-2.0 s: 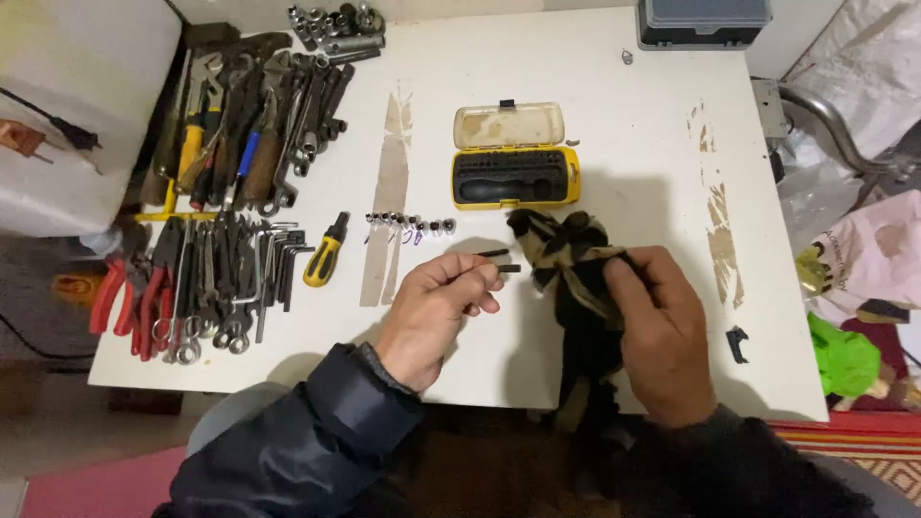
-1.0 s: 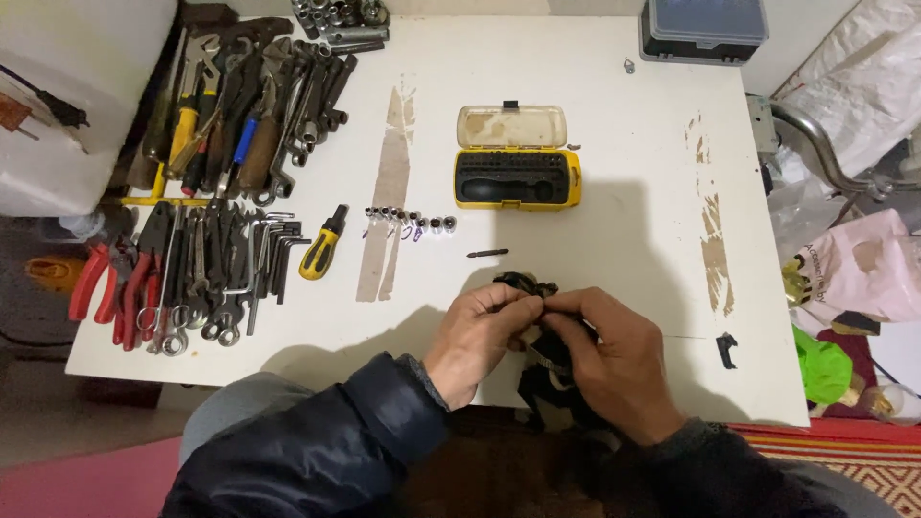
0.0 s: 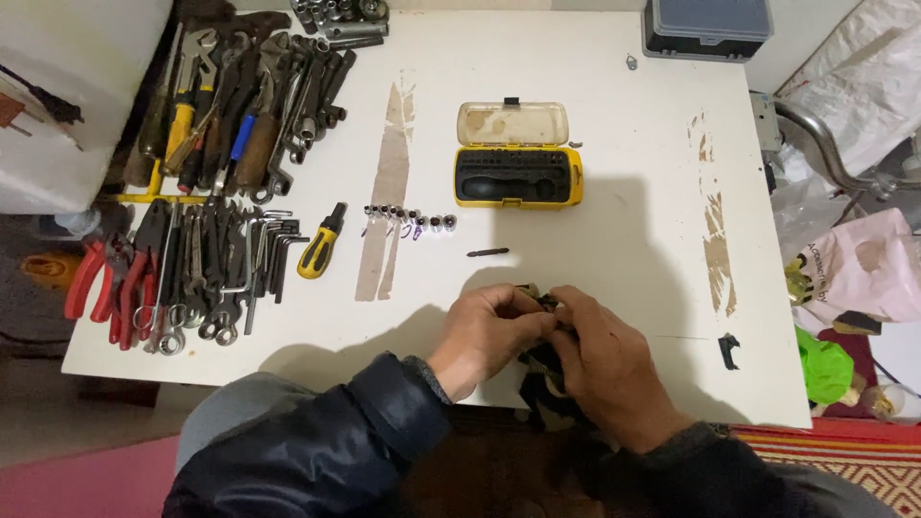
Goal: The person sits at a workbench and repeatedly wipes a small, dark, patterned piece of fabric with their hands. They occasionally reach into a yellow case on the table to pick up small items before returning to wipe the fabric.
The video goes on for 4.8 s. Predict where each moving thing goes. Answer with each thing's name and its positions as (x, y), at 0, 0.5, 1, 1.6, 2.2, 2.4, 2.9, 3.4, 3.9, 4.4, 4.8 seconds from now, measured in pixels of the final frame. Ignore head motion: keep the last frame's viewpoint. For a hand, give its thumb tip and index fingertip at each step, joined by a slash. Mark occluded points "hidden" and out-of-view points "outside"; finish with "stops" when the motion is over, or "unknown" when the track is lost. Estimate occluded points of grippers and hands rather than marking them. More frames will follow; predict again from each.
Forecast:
camouflage cloth: (547, 363) (576, 321) (560, 346) (564, 353) (564, 353) (580, 341) (582, 354) (581, 356) (589, 348) (582, 352) (594, 348)
small dark screwdriver bit: hidden (546, 295) hidden hidden hidden hidden hidden hidden hidden hidden (563, 314)
left hand: (554, 318)/(540, 322) (540, 300)/(543, 297) (539, 343)/(542, 333) (549, 345)/(545, 339) (549, 340)/(551, 342) (560, 331)/(557, 339) (559, 336)/(557, 332) (557, 336)/(564, 329) (556, 316)/(577, 301) (556, 324)/(563, 316) (556, 310)/(571, 286)
right hand: (555, 329)/(556, 298) (610, 287)/(622, 266) (569, 331)/(560, 312) (575, 333)/(568, 325) (570, 333)/(565, 321) (601, 310)/(604, 291) (599, 316)/(598, 306) (590, 314)/(591, 307) (615, 306)/(615, 296) (590, 327)/(579, 312) (621, 310)/(616, 295)

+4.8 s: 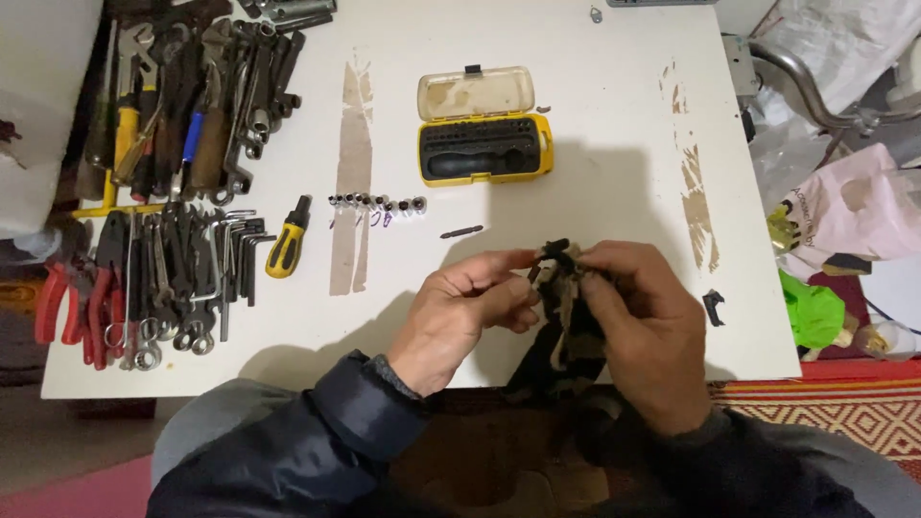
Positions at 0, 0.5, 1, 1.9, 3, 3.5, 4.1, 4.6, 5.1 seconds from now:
camouflage cloth: (566, 319) (568, 322) (591, 312) (587, 297) (587, 296) (589, 297) (606, 290) (577, 307) (559, 329)
left hand: (525, 284)/(541, 258) (524, 285)/(533, 281) (448, 159)/(455, 160) (449, 126)/(457, 124) (456, 133)/(465, 128) (468, 127)/(472, 126) (489, 137)/(490, 135) (552, 293)/(561, 286) (547, 318)/(544, 334)
right hand: (590, 278)/(584, 263) (589, 272)/(588, 258) (620, 278)/(616, 263) (605, 285)/(601, 269) (601, 285)/(599, 268) (602, 284)/(599, 271) (643, 263)/(648, 241) (604, 279)/(592, 266) (586, 313)/(564, 300)

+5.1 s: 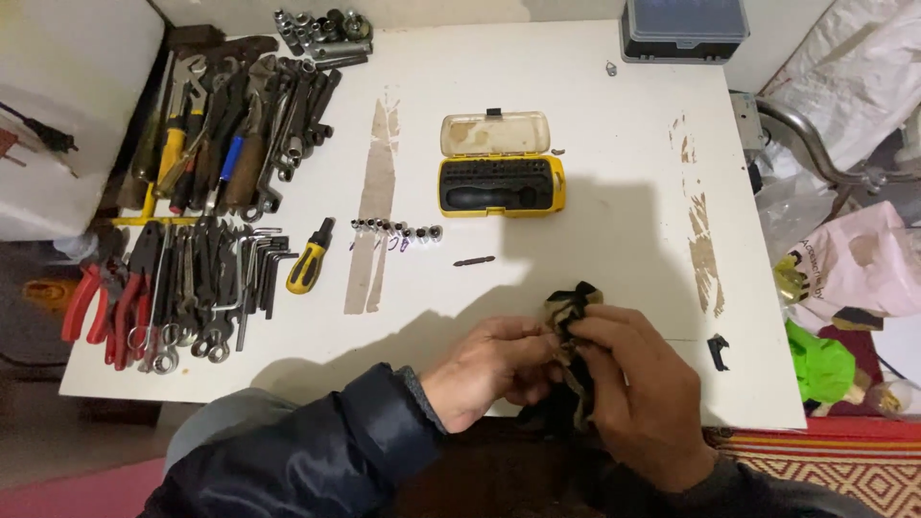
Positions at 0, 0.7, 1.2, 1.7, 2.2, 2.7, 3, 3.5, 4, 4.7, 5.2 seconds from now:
camouflage cloth: (568, 357) (563, 377) (549, 362) (551, 359) (552, 359) (551, 362) (559, 362) (568, 353) (570, 351) (550, 370) (570, 353)
left hand: (557, 347)/(553, 362) (549, 335)/(531, 358) (545, 333)/(531, 357) (542, 318)/(524, 350) (545, 327)/(527, 350) (550, 318)/(556, 352) (553, 319)/(544, 351) (545, 313)/(550, 341) (546, 317)/(545, 348) (552, 323)/(531, 350) (550, 328)/(548, 356)
right hand: (595, 343)/(574, 330) (591, 340)/(578, 321) (580, 328)/(569, 315) (582, 322)/(575, 308) (577, 324)/(571, 313) (582, 316)/(584, 297) (583, 321)/(589, 283) (610, 312)/(615, 292) (613, 303)/(618, 285) (577, 322)/(565, 307) (608, 309)/(602, 289)

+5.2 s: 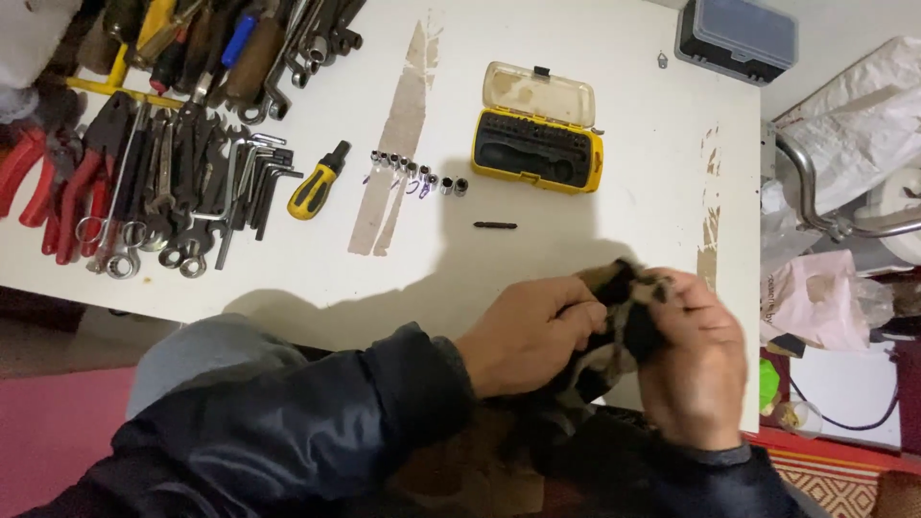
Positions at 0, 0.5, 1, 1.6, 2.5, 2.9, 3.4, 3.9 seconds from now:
camouflage cloth: (607, 338) (601, 349) (594, 342) (601, 333) (585, 347) (609, 339) (594, 345) (595, 349)
left hand: (597, 310)/(587, 337) (594, 300)/(577, 325) (590, 308)/(575, 322) (594, 318)/(575, 318) (588, 301)/(581, 325) (604, 315)/(587, 343) (599, 294)/(577, 323) (601, 314)/(587, 337)
right hand: (652, 302)/(650, 280) (621, 298)/(620, 295) (626, 300)/(615, 287) (627, 293)/(625, 280) (619, 319)/(613, 291) (642, 301)/(650, 279) (632, 314)/(636, 289) (630, 315)/(633, 295)

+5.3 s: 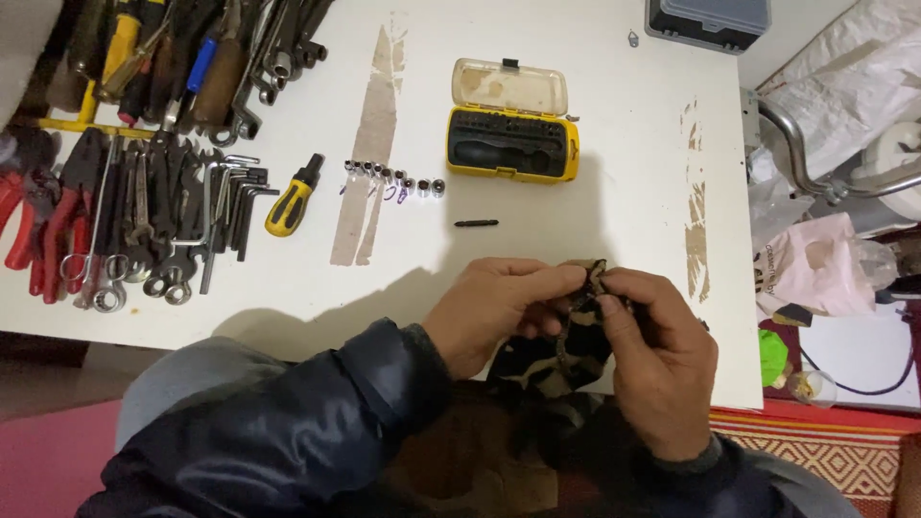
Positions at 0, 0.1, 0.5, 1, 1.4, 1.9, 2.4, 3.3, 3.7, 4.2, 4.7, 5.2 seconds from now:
camouflage cloth: (564, 345) (562, 343) (553, 344) (577, 326) (560, 315) (582, 327) (596, 323) (544, 318) (551, 317) (549, 312) (568, 309) (529, 283)
small dark screwdriver bit: hidden hidden hidden (571, 277) (573, 278) (575, 281) (577, 283) (556, 264) (547, 256) (547, 260) stops
left hand: (579, 272)/(576, 296) (582, 269)/(574, 297) (573, 276)/(581, 288) (557, 271)/(560, 280) (560, 302)/(565, 297) (564, 284)/(565, 292) (561, 279)/(560, 293) (527, 248)/(523, 281) (531, 246)/(543, 270) (546, 278)/(558, 285) (540, 257)/(545, 277) (530, 261)/(536, 268)
right hand: (609, 301)/(606, 283) (607, 305)/(603, 291) (586, 309)/(592, 296) (624, 295)/(636, 274) (590, 316)/(590, 281) (621, 293)/(630, 272) (660, 274)/(667, 257) (579, 295)/(577, 271) (582, 310)/(592, 304) (566, 283)/(593, 260) (622, 256)/(616, 241) (558, 269)/(544, 270)

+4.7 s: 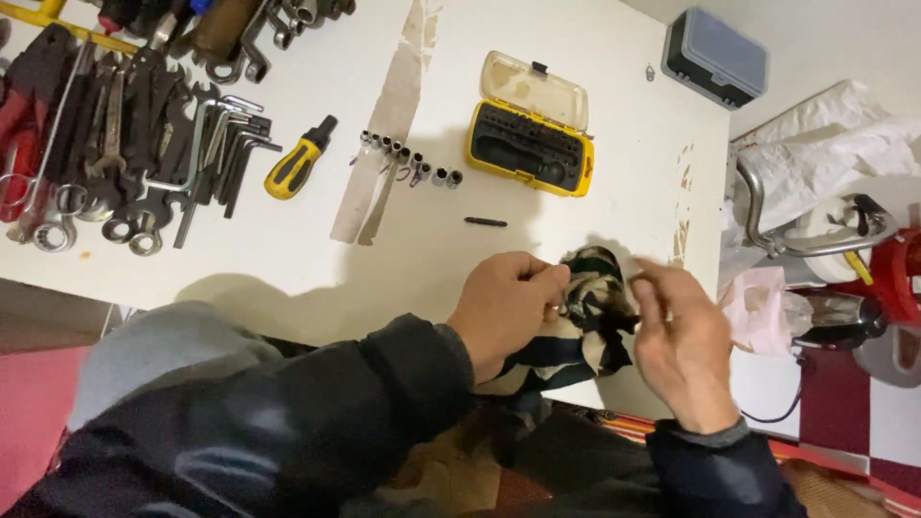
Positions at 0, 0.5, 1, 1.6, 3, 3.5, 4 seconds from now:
camouflage cloth: (583, 324) (565, 295) stops
small dark screwdriver bit: (577, 278) (578, 281) (581, 156) (537, 115) (605, 137) (534, 114) hidden
left hand: (566, 270)/(563, 289) (563, 273)/(559, 279) (569, 292)/(561, 293) (553, 294)/(563, 313) (571, 313)/(579, 329) stops
right hand: (641, 281)/(636, 266) (593, 286)/(577, 285) (593, 156)/(593, 160) (551, 111)/(545, 117) (575, 127)/(574, 121) (547, 115)/(535, 118) (545, 111)/(535, 110)

